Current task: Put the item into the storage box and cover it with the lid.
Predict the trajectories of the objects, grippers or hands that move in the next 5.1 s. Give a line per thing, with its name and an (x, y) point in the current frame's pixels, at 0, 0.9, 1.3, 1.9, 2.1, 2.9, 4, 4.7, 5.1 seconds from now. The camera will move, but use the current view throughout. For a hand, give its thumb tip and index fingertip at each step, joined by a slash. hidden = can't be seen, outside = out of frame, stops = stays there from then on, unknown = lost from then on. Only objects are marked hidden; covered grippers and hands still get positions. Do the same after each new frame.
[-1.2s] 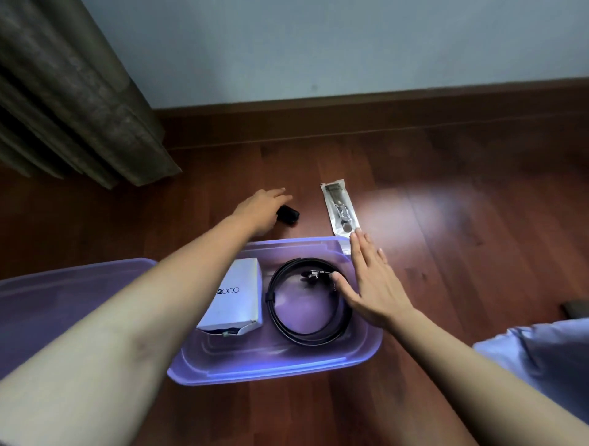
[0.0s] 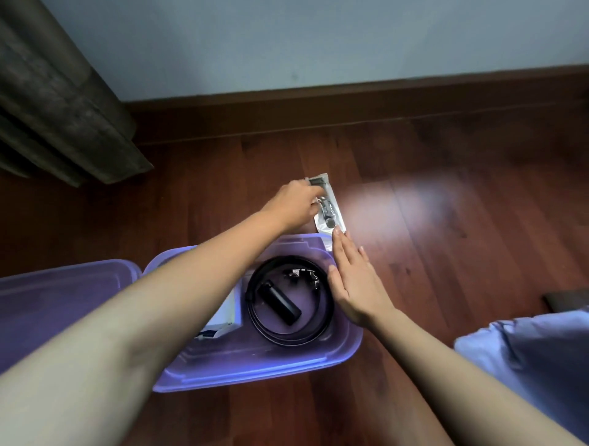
flat silver-white packet: (328, 210) (260, 169) (248, 343) (227, 365) stops
translucent purple lid: (51, 308) (51, 308) (51, 308) (51, 308) (51, 308) (20, 341) (241, 303) (254, 305) (256, 303)
left hand: (316, 201)/(324, 195) (273, 196)/(265, 151) (256, 344)/(261, 310) (144, 278)/(140, 242) (14, 273)/(1, 250) outside (133, 315)/(129, 312) (139, 264)/(155, 277) (152, 253)/(161, 285)
right hand: (332, 266)/(334, 228) (333, 267)/(336, 229) (331, 267)/(337, 230) (240, 256)/(260, 205) (71, 296)/(105, 234) (47, 351)/(86, 298) (331, 298)/(342, 260) (334, 249)/(348, 239) (329, 240)/(341, 236)

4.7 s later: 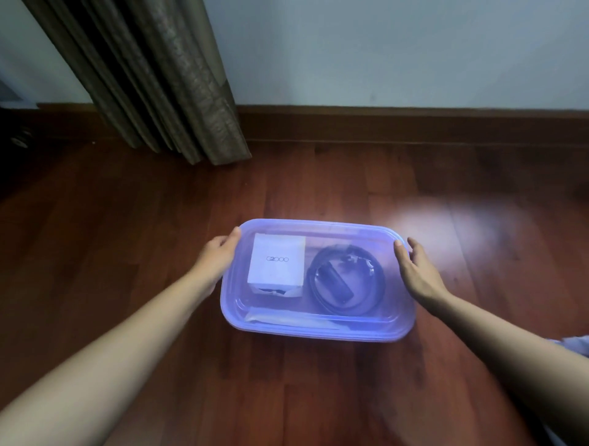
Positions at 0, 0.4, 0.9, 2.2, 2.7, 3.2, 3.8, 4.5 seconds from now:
small black cylinder: (335, 283) (335, 283) (333, 285) (62, 196) (56, 175) (80, 193) hidden hidden
translucent purple lid: (318, 278) (319, 277) (319, 275) (8, 182) (13, 162) (49, 183) (48, 166) (46, 137)
translucent purple storage box: (318, 285) (319, 284) (319, 284) outside (5, 165) (44, 186) (43, 169) (37, 139)
left hand: (242, 225)/(243, 241) (247, 221)/(247, 248) (241, 249)/(239, 277) outside outside outside outside outside/(3, 176)
right hand: (395, 242)/(405, 238) (390, 235)/(398, 236) (390, 262)/(399, 271) (102, 138)/(143, 162) (90, 136)/(126, 157) (102, 163)/(131, 176) (48, 199)/(59, 184) (50, 169)/(53, 146)

